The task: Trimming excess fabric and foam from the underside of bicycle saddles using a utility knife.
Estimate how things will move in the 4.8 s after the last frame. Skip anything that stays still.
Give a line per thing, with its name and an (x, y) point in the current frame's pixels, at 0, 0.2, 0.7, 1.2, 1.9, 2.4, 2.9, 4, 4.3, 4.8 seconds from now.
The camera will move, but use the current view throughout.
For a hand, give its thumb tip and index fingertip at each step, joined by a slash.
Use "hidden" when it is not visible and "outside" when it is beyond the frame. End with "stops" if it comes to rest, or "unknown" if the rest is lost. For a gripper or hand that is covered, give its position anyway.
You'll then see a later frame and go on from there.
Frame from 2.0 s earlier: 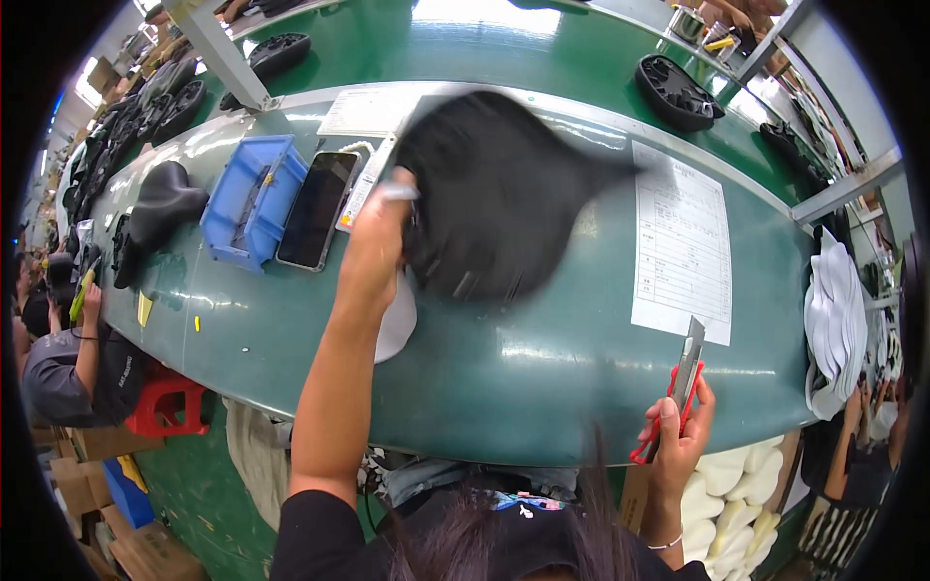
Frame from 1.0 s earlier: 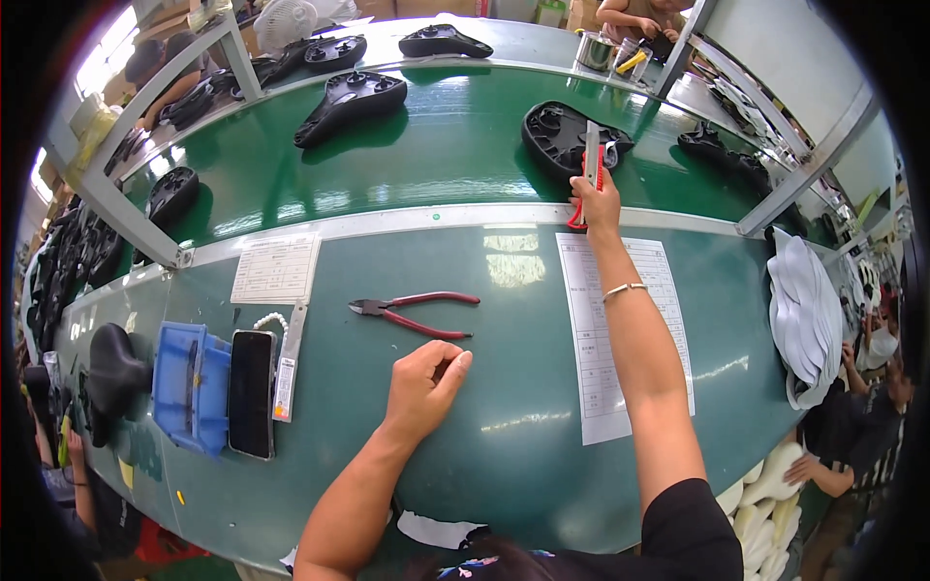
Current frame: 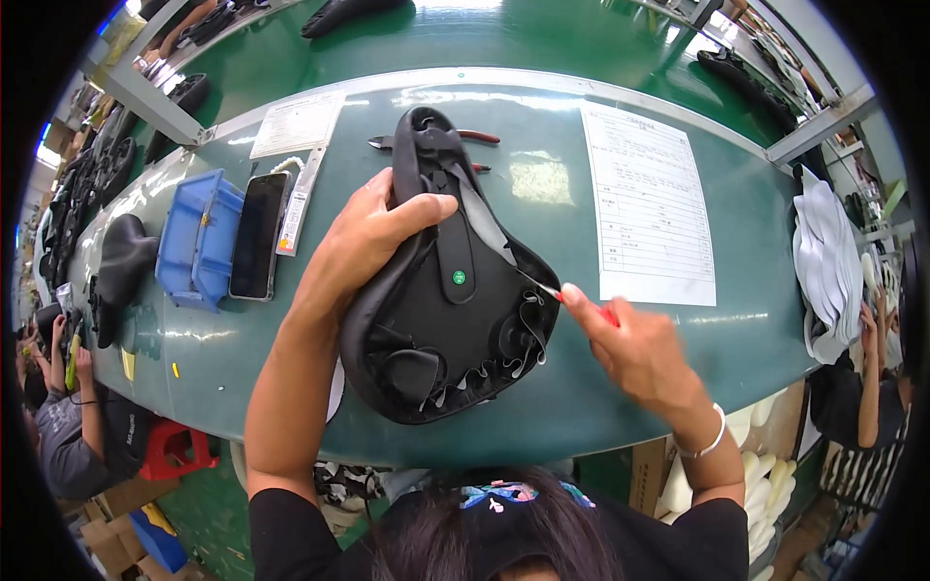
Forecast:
red utility knife: (578, 302) (555, 364) (585, 296) (629, 236) (543, 341) (540, 301) (526, 270) (579, 378) (554, 362) (578, 369)
black bicycle saddle: (448, 290) (444, 316) (398, 310) (426, 341) (426, 341) (430, 321) (436, 309) (469, 406) (460, 417) (483, 402)
black and white fabric strip: hidden hidden (492, 247) (552, 284) (402, 259) (446, 257) (437, 229) (436, 303) (476, 343) (396, 302)
left hand: (446, 201)/(442, 196) (402, 241)/(400, 235) (337, 309)/(322, 276) (363, 329)/(292, 289) (376, 220)/(391, 252) (451, 266)/(419, 276) (428, 234)/(409, 256) (445, 372)/(430, 350) (463, 392)/(455, 391) (343, 312)/(323, 285)
right hand: (593, 341)/(562, 297) (560, 401)/(568, 347) (537, 327)/(576, 271) (588, 253)/(603, 218) (561, 381)/(545, 328) (569, 326)/(541, 279) (563, 309)/(536, 259) (612, 398)/(577, 356) (595, 382)/(547, 338) (606, 398)/(579, 353)

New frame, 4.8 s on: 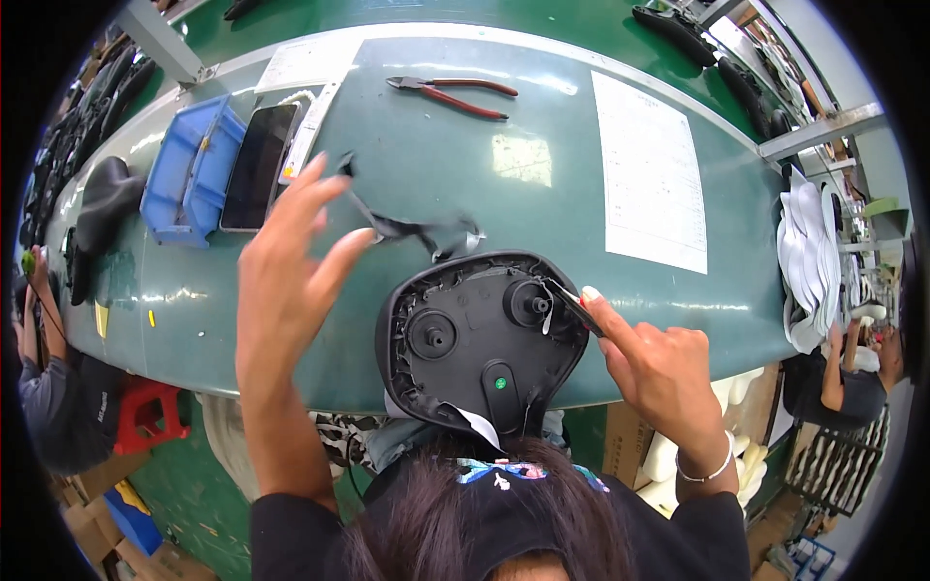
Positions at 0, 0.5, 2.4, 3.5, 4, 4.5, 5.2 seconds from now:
red utility knife: (584, 314) (563, 312) (658, 115) (652, 215) (716, 163) (628, 23) (591, 195)
black bicycle saddle: (485, 349) (469, 286) (565, 223) (559, 232) (406, 19) outside outside
black bicycle saddle: (673, 32) (673, 32) (673, 32) (673, 32) (673, 32) (673, 32) (527, 62)
black and white fabric strip: (407, 228) (334, 285) (334, 285) (385, 381) hidden hidden hidden
left hand: (343, 242)/(318, 215) (462, 336)/(415, 272) (587, 360)/(584, 316) (411, 411)/(417, 370) (438, 51)/(456, 60) (547, 164)/(541, 165) (506, 123)/(487, 99)
right hand: (611, 346)/(588, 296) (572, 344)/(578, 292) (637, 148)/(655, 114) (620, 236)/(627, 216) (699, 153)/(702, 154) (621, 8)/(628, 13) (575, 190)/(560, 182)

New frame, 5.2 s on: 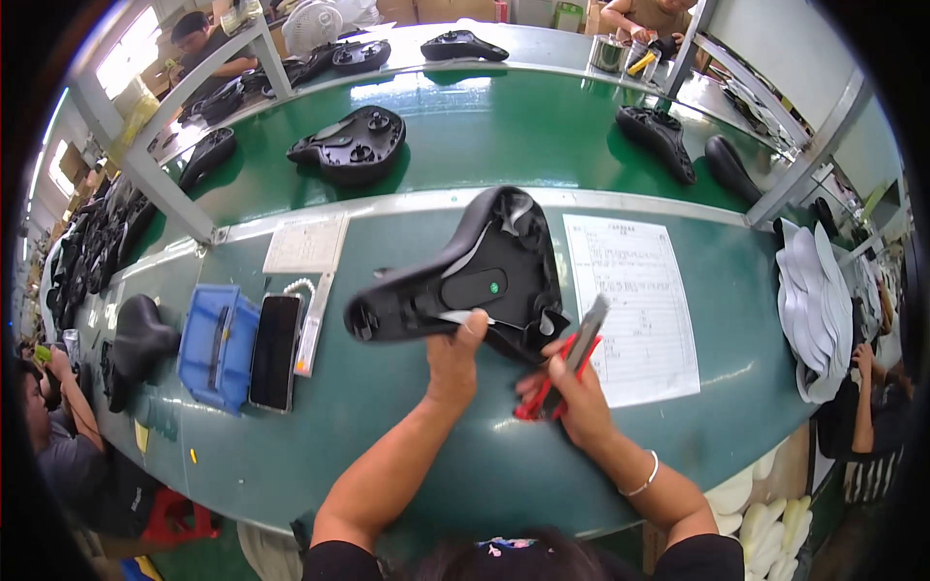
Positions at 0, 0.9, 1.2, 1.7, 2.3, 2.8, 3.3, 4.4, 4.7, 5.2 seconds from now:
red utility knife: (570, 360) (532, 458) (565, 490) (550, 413) (538, 472) (530, 449) (569, 425) (554, 496) (538, 488) (534, 483)
black bicycle saddle: (477, 283) (416, 470) (414, 490) (450, 482) (442, 489) (436, 445) (469, 511) (466, 501) (473, 493) (483, 436)
black and white fabric strip: hidden hidden (509, 442) (512, 429) (404, 393) (424, 335) (353, 522) (415, 445) (439, 449) (360, 421)
left hand: (481, 316)/(467, 285) (395, 397)/(401, 394) (375, 441)/(382, 427) (446, 456)/(420, 416) (387, 378)/(403, 419) (399, 336)/(389, 361) (255, 527)/(321, 552) (312, 394)/(335, 389) (430, 447)/(416, 465) (270, 384)/(323, 424)
right hand: (553, 361)/(542, 350) (547, 483)/(524, 446) (549, 517)/(552, 467) (521, 447)/(534, 386) (564, 503)/(543, 468) (557, 471)/(533, 435) (590, 427)/(540, 424) (587, 521)/(558, 485) (579, 515)/(545, 479) (563, 511)/(541, 476)

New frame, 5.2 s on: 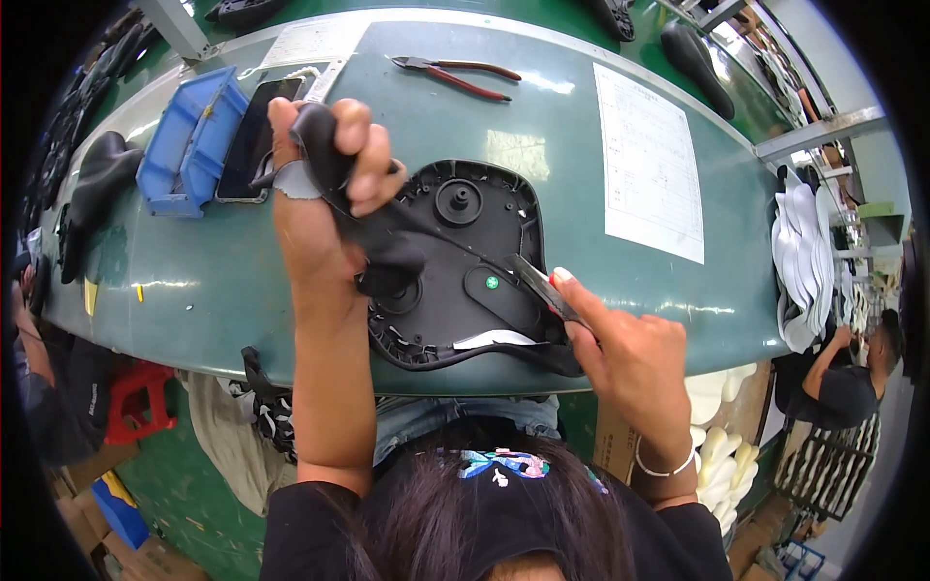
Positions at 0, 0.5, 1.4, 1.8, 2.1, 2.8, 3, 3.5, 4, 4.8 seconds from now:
red utility knife: (552, 295) (607, 299) (589, 24) (583, 15) (630, 154) (587, 233) (571, 213) (579, 313) (646, 199) (552, 275)
black bicycle saddle: (465, 273) outside stops
black bicycle saddle: (612, 15) (612, 15) outside outside (588, 12) (432, 227) (448, 214) (422, 264) (444, 280) (460, 308)
black and white fabric strip: (349, 196) (321, 368) hidden hidden hidden hidden hidden hidden hidden hidden
black and white fabric strip: hidden hidden hidden hidden hidden hidden hidden (498, 237) (574, 220) (439, 186)
left hand: (258, 103)/(316, 154) (328, 340)/(322, 272) (506, 129)/(495, 133) (506, 124)/(494, 122) (519, 125)/(499, 58) (395, 118)/(410, 147) (455, 119)/(444, 140) (356, 180)/(367, 195) (389, 251)/(361, 192) (532, 177)/(520, 242)
right hand: (580, 339)/(565, 283) (570, 310)/(591, 279) (573, 39)/(591, 32) (561, 19)/(571, 21) (594, 145)/(579, 146) (594, 258)/(592, 207) (592, 231)/(551, 192) (567, 338)/(586, 281) (627, 222)/(639, 183) (561, 311)/(553, 244)

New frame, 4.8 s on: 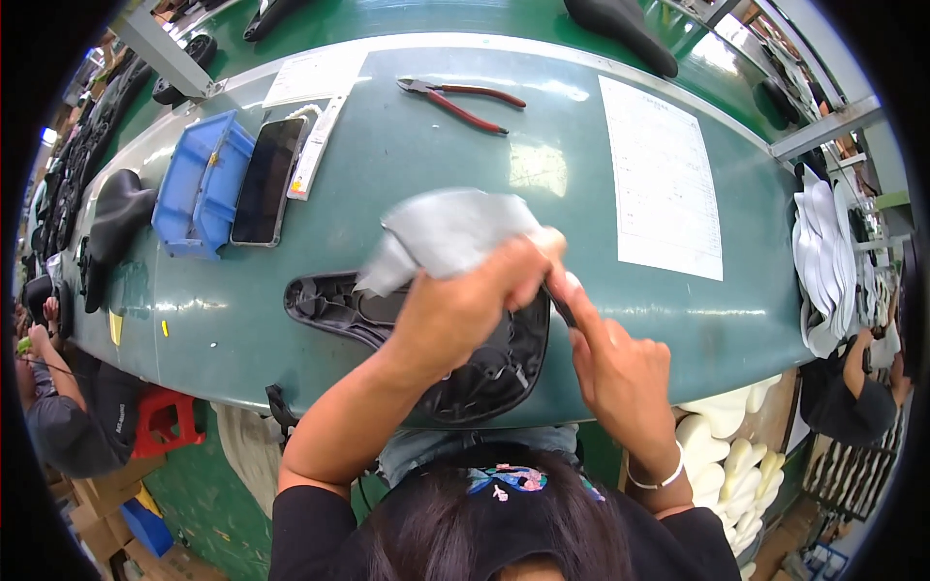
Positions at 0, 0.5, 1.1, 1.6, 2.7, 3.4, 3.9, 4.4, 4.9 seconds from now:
red utility knife: (567, 312) (556, 258) (569, 268) (617, 345) (671, 332) (629, 87) (540, 19) (470, 15) (461, 8)
black bicycle saddle: (472, 356) (470, 301) (499, 359) (514, 371) (372, 70) (252, 29) stops
black bicycle saddle: (618, 25) (618, 25) (618, 25) (618, 25) (618, 25) (618, 25) (618, 25) outside outside
black and white fabric strip: (450, 232) (490, 189) (407, 281) (503, 303) (351, 153) hidden hidden hidden hidden
left hand: (537, 230)/(528, 293) (458, 234)/(453, 228) (382, 250)/(464, 292) (494, 321)/(473, 278) (372, 185)/(364, 180) (535, 177)/(523, 176) (540, 168)/(530, 177) (545, 167)/(536, 176) (537, 175)/(530, 182)
right hand: (577, 346)/(567, 282) (592, 287)/(563, 237) (601, 278)/(555, 256) (651, 373)/(626, 330) (656, 340)/(669, 313) (613, 84)/(622, 71) (530, 13)/outside (457, 21)/(458, 9) (445, 4)/outside

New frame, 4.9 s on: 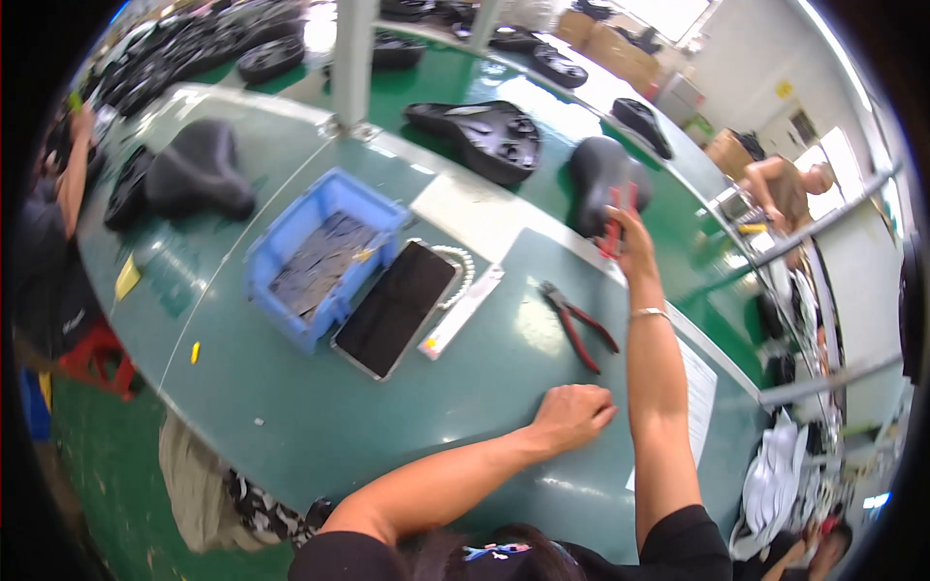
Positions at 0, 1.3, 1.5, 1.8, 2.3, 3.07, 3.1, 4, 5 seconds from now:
red utility knife: (618, 215) (590, 180) (652, 207) (734, 356) (678, 491) (583, 522) (581, 529) (644, 511) (600, 506)
black bicycle saddle: (604, 180) (609, 171) (606, 173) (683, 289) (600, 415) (516, 481) (515, 484) (533, 526) (543, 520)
black and white fabric strip: hidden hidden hidden hidden hidden hidden hidden (610, 513) (601, 454)
left hand: (614, 413)/(604, 411) (604, 415)/(594, 410) (611, 411)/(602, 407) (619, 412)/(618, 393) (604, 356)/(608, 355) (559, 419)/(531, 407) (546, 425)/(520, 412) (574, 515)/(590, 487) (603, 454)/(593, 448)
right hand: (611, 207)/(615, 197) (584, 168)/(588, 160) (651, 191)/(643, 184) (736, 344)/(715, 329) (663, 502)/(671, 472) (578, 546)/(600, 514) (566, 553)/(597, 520) (611, 534)/(636, 492) (600, 534)/(614, 500)

